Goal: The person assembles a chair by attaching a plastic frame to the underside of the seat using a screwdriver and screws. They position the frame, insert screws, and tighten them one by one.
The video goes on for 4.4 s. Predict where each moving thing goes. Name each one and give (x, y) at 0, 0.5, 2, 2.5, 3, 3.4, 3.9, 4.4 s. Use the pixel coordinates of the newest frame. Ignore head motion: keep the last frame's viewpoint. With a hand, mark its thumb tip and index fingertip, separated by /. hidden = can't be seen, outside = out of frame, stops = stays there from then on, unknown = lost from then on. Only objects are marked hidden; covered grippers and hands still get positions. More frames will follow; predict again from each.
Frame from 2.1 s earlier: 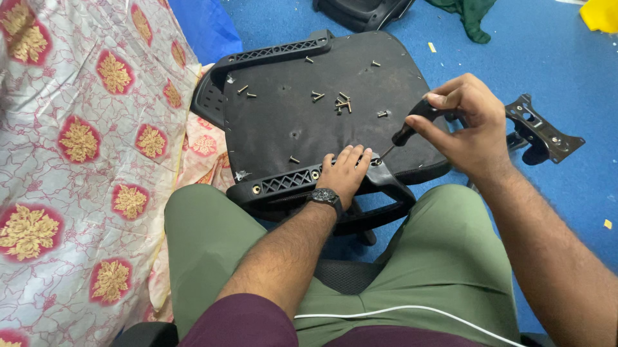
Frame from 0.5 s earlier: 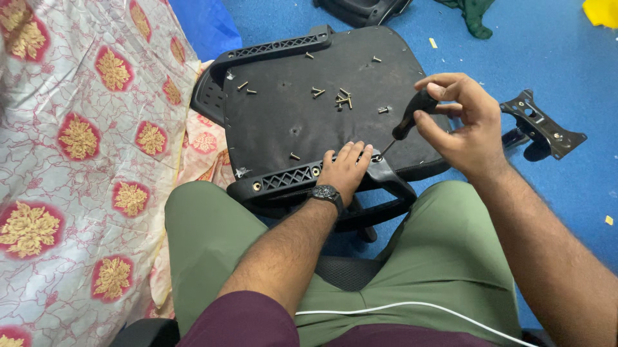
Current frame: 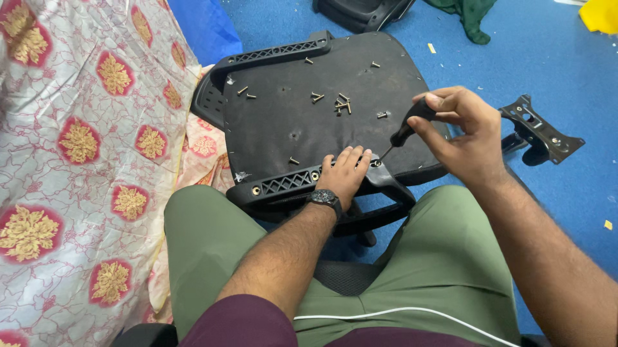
right hand: (411, 121)/(431, 109) (407, 120)/(434, 108) (407, 115)/(438, 107) (422, 124)/(438, 111) (407, 118)/(434, 110) (410, 118)/(443, 113) (413, 126)/(434, 116) (414, 123)/(436, 112)

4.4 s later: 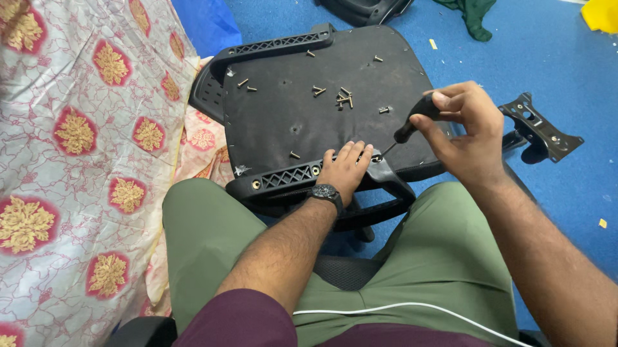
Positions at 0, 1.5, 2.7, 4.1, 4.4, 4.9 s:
black-handled screwdriver: (410, 125) (415, 106) (459, 115) (488, 137) (487, 136) (460, 133)
black chair seat: (329, 103) (329, 103) (343, 116) (354, 114) (356, 117) (358, 119)
black plastic armrest frame: (316, 174) (316, 174) (321, 188) (338, 189) stops
left hand: (347, 178)/(370, 145) (354, 109)/(344, 105) (210, 130)/(205, 148) (272, 128)/(249, 144) (271, 128)/(249, 149) (239, 130)/(242, 121)
right hand: (416, 119)/(439, 108) (417, 103)/(442, 77) (452, 120)/(464, 105) (463, 128)/(474, 141) (465, 130)/(485, 136) (441, 135)/(460, 130)

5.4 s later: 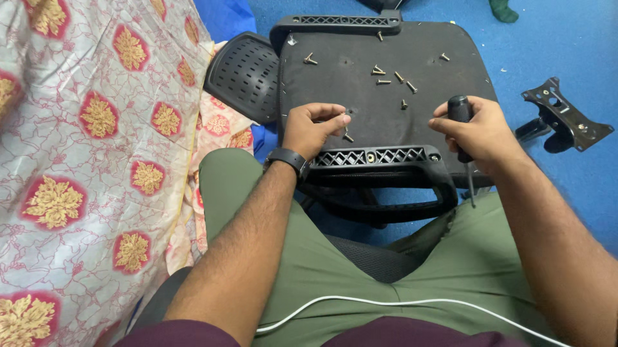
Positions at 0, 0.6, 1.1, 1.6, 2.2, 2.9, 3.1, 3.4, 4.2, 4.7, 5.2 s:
black-handled screwdriver: (463, 138) (441, 139) (425, 155) (427, 158) (421, 156) (406, 149) (405, 149) (413, 152) (425, 116) (409, 116) (427, 109)
metal screw: (346, 124) (339, 139) (387, 139) (387, 152) (383, 154) (374, 157) stops
left hand: (345, 120)/(343, 112) (338, 135)/(337, 128) (388, 142)/(382, 130) (371, 186)/(369, 143) (370, 183)/(369, 152) (376, 181)/(371, 149) (377, 179)/(371, 149) (382, 172)/(374, 145) (373, 159)/(374, 155) stops
right hand: (431, 124)/(437, 120) (423, 125)/(424, 106) (397, 140)/(399, 130) (395, 151)/(401, 141) (390, 155)/(396, 145) (377, 156)/(383, 144) (378, 155)/(384, 147) (384, 154)/(394, 145) (421, 115)/(462, 85) (403, 121)/(435, 84) (425, 104)/(464, 75)

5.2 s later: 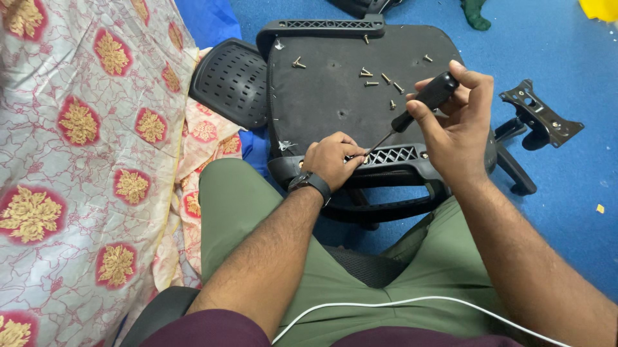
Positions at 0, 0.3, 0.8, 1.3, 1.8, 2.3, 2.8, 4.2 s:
black-handled screwdriver: (416, 109) (421, 109) (414, 111) (411, 111) (392, 117) (393, 119) (391, 118) (403, 116)
right hand: (414, 104)/(451, 75) (419, 101)/(455, 71) (410, 108)/(446, 77) (402, 106)/(441, 73) (389, 112)/(407, 91) (392, 112)/(415, 99) (399, 112)/(422, 106) (403, 109)/(427, 99)

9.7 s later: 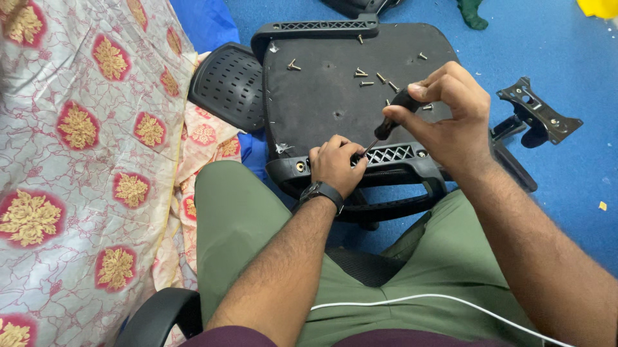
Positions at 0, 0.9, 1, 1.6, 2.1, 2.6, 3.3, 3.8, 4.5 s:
right hand: (387, 105)/(417, 99) (390, 112)/(414, 103) (399, 114)/(412, 108) (385, 112)/(413, 101) (385, 110)/(410, 100) (391, 115)/(408, 103) (386, 111)/(413, 99) (382, 110)/(406, 95) (392, 117)/(408, 102)

